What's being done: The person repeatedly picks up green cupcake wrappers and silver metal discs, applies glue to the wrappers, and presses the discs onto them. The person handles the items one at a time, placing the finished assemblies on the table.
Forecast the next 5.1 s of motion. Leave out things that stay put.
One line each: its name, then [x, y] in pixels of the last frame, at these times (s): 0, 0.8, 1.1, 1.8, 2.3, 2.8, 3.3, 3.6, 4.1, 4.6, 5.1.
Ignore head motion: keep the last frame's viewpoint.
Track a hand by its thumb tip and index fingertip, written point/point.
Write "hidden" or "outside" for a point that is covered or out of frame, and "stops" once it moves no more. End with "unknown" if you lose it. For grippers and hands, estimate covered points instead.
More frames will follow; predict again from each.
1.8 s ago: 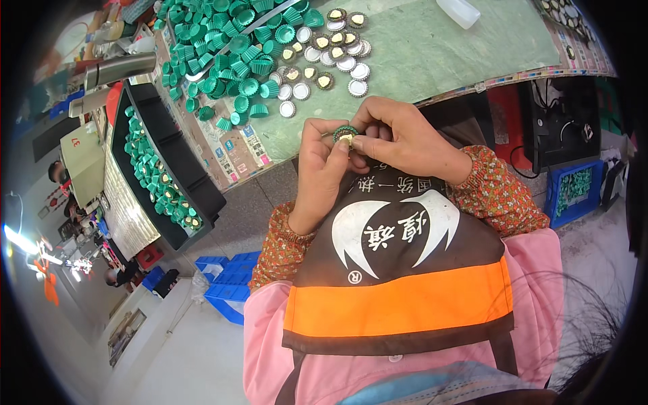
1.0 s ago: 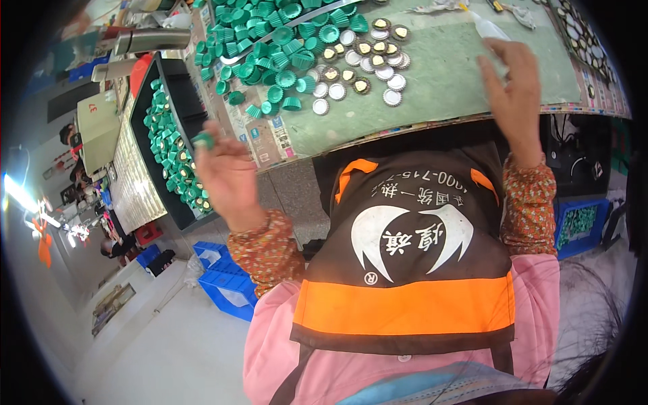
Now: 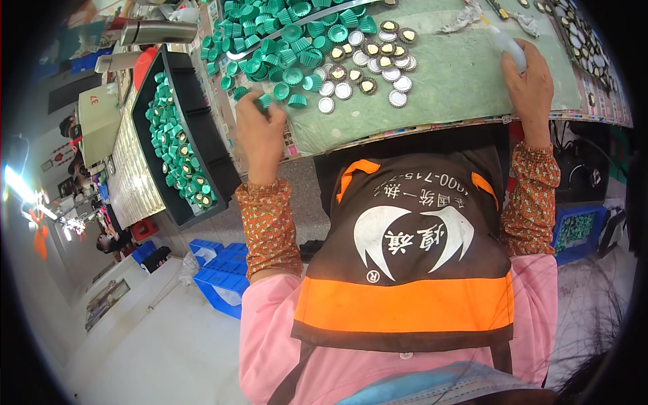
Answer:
white glue bottle: [509, 49] [458, 106] [436, 151] [417, 163] [420, 158] [416, 159] [419, 158] [442, 132] [500, 72] [503, 47] [505, 48]
green cupcake wrapper: [264, 101] [354, 116] [365, 123] [370, 133] [368, 137] [363, 142] [357, 143] [354, 143] [351, 136] [345, 126] [352, 123]
left hand: [269, 104]/[257, 95] [344, 125]/[357, 96] [363, 137]/[365, 105] [374, 148]/[369, 116] [370, 148]/[366, 125] [367, 150]/[362, 127] [364, 157]/[353, 129] [363, 153]/[348, 133] [360, 149]/[345, 120] [349, 141]/[343, 105] [351, 138]/[349, 100]
right hand: [509, 51]/[514, 40] [452, 116]/[445, 83] [421, 157]/[423, 132] [405, 168]/[406, 140] [407, 163]/[414, 143] [404, 162]/[414, 146] [405, 164]/[414, 146] [429, 139]/[433, 119] [499, 73]/[499, 59] [503, 43]/[504, 34] [418, 76]/[413, 65]

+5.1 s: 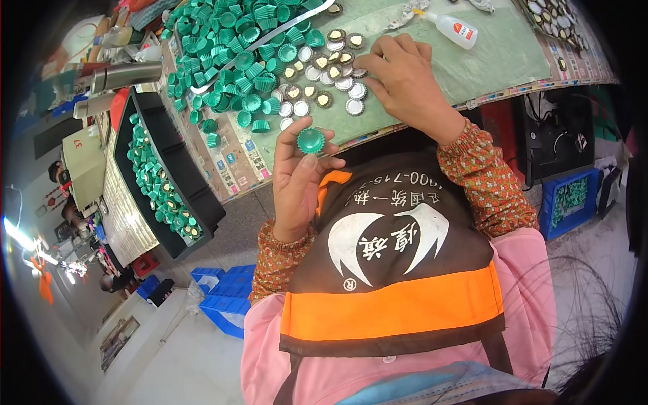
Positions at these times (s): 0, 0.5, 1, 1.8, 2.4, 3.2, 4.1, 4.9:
green cupcake wrapper: [311, 141] [313, 140] [325, 142] [327, 140] [332, 145] [337, 148] [345, 151] [324, 154]
brown disc with cream center: hidden hidden [392, 81] [361, 119] [340, 147] [342, 150] [346, 155] [322, 156]
left hand: [311, 156]/[305, 118] [312, 154]/[308, 121] [319, 155]/[323, 121] [311, 148]/[331, 124] [325, 151]/[336, 127] [331, 153]/[342, 130] [342, 159]/[344, 143] [322, 155]/[322, 143]
right hand: [372, 80]/[364, 69] [368, 66]/[354, 59] [405, 77]/[394, 64] [376, 130]/[370, 107] [355, 166]/[348, 138] [361, 162]/[356, 145] [353, 162]/[363, 156] [349, 148]/[355, 145]

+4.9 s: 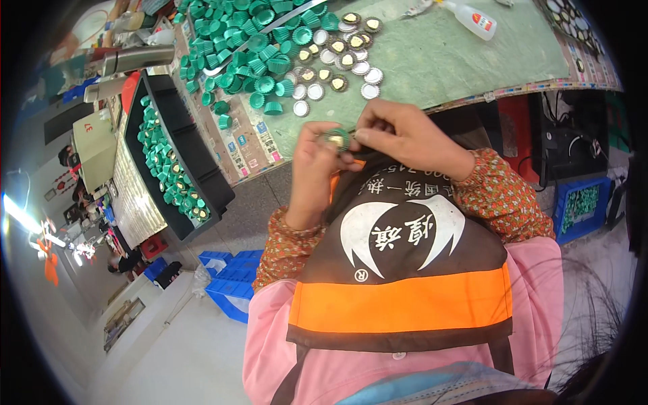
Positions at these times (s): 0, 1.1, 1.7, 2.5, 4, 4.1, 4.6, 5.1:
white glue bottle: [474, 21] [441, 43] [378, 119] [413, 153] [436, 95] [439, 91] [465, 52] [472, 21]
green cupcake wrapper: [224, 122] hidden [372, 141] [348, 128] [337, 133] [333, 132] [325, 130] [315, 119]
left hand: [335, 139]/[336, 128] [273, 127]/[261, 122] [352, 132]/[366, 117] [339, 139]/[350, 109] [334, 142]/[336, 121] [338, 145]/[328, 120] [335, 144]/[315, 117] [314, 132]/[309, 105]
right hand: [363, 133]/[370, 131] [425, 53]/[425, 40] [378, 132]/[371, 106] [399, 160]/[399, 132] [420, 105]/[423, 81] [425, 99]/[426, 74] [455, 56]/[459, 38] [473, 19]/[475, 5]

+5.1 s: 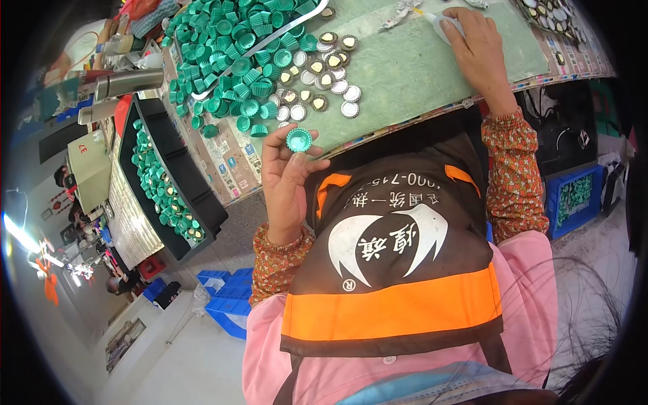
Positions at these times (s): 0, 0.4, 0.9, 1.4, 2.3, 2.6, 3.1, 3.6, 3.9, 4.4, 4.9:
green cupcake wrapper: [299, 140] [308, 136] [310, 141] [320, 140] [328, 146] [331, 148] [334, 148] [339, 151] [340, 149] [339, 148] [335, 149]
brown disc with cream center: hidden hidden [380, 78] [377, 81] [335, 150] [336, 150] [338, 151] [341, 155] [342, 153] [341, 151] [336, 152]
left hand: [298, 153]/[293, 126] [303, 149]/[303, 121] [300, 152]/[310, 125] [308, 149]/[320, 121] unknown
right hand: [448, 27]/[450, 12] [367, 48]/[363, 32] [393, 86]/[378, 67] [387, 89]/[381, 71] [349, 160]/[339, 137] [350, 166]/[346, 143] [354, 167]/[352, 149] [353, 162]/[359, 146] [348, 158]/[358, 151] stops

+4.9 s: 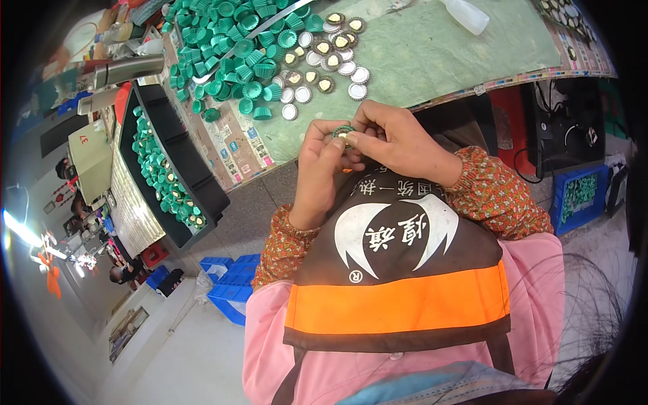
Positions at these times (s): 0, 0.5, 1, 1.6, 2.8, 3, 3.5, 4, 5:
white glue bottle: [467, 15] [462, 14] [467, 22] [370, 95] [394, 154] [394, 155] [390, 157] [396, 147] [425, 97]
green cupcake wrapper: hidden hidden [243, 102] [354, 122] [338, 127] [340, 130] [343, 132] [339, 133] [320, 133]
left hand: [336, 137]/[341, 125] [178, 145]/[180, 130] [251, 96]/[242, 96] [343, 127]/[343, 108] [328, 138]/[338, 107] [332, 140]/[338, 109] [336, 142]/[343, 114] [325, 137]/[344, 125] [329, 145]/[309, 127]
right hand: [356, 141]/[366, 136] [465, 19]/outside [461, 22]/[465, 4] [356, 117]/[360, 89] [378, 163]/[385, 140] [377, 164]/[387, 143] [379, 164]/[381, 142] [382, 153]/[390, 134] [412, 101]/[415, 83]

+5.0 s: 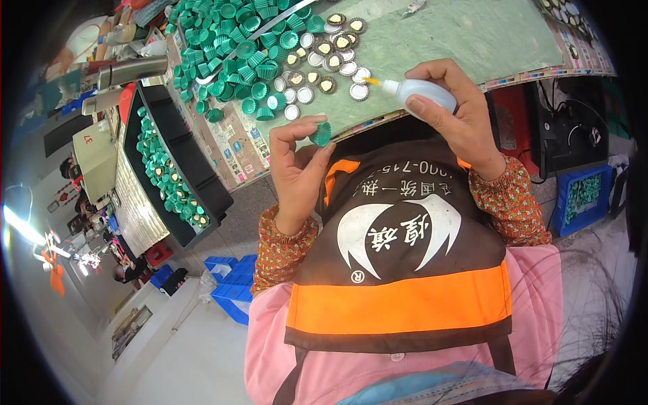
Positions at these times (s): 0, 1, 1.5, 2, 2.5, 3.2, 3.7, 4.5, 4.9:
white glue bottle: [424, 96] [467, 9] [471, 16] stops
green cupcake wrapper: [321, 134] [299, 124] [302, 121] [306, 126] [325, 123] [336, 132] [338, 136] stops
brown disc with cream center: [342, 43] [342, 43] [342, 41] [390, 59] [388, 66] [342, 133] [344, 135] [346, 141] [342, 137]
left hand: [331, 145]/[310, 128] [297, 137]/[295, 109] [296, 133]/[299, 106] [296, 137]/[305, 110] [314, 133]/[325, 105] [328, 138]/[339, 112] [336, 142]/[343, 116] [345, 143]/[344, 127] [336, 136]/[339, 125]
right hand: [411, 101]/[415, 82] [471, 4]/outside [357, 49]/[345, 37] [397, 68]/[392, 45] [397, 76]/[393, 58] [356, 142]/[339, 119] [358, 146]/[348, 124] [357, 145]/[362, 136] [350, 131]/[351, 131]

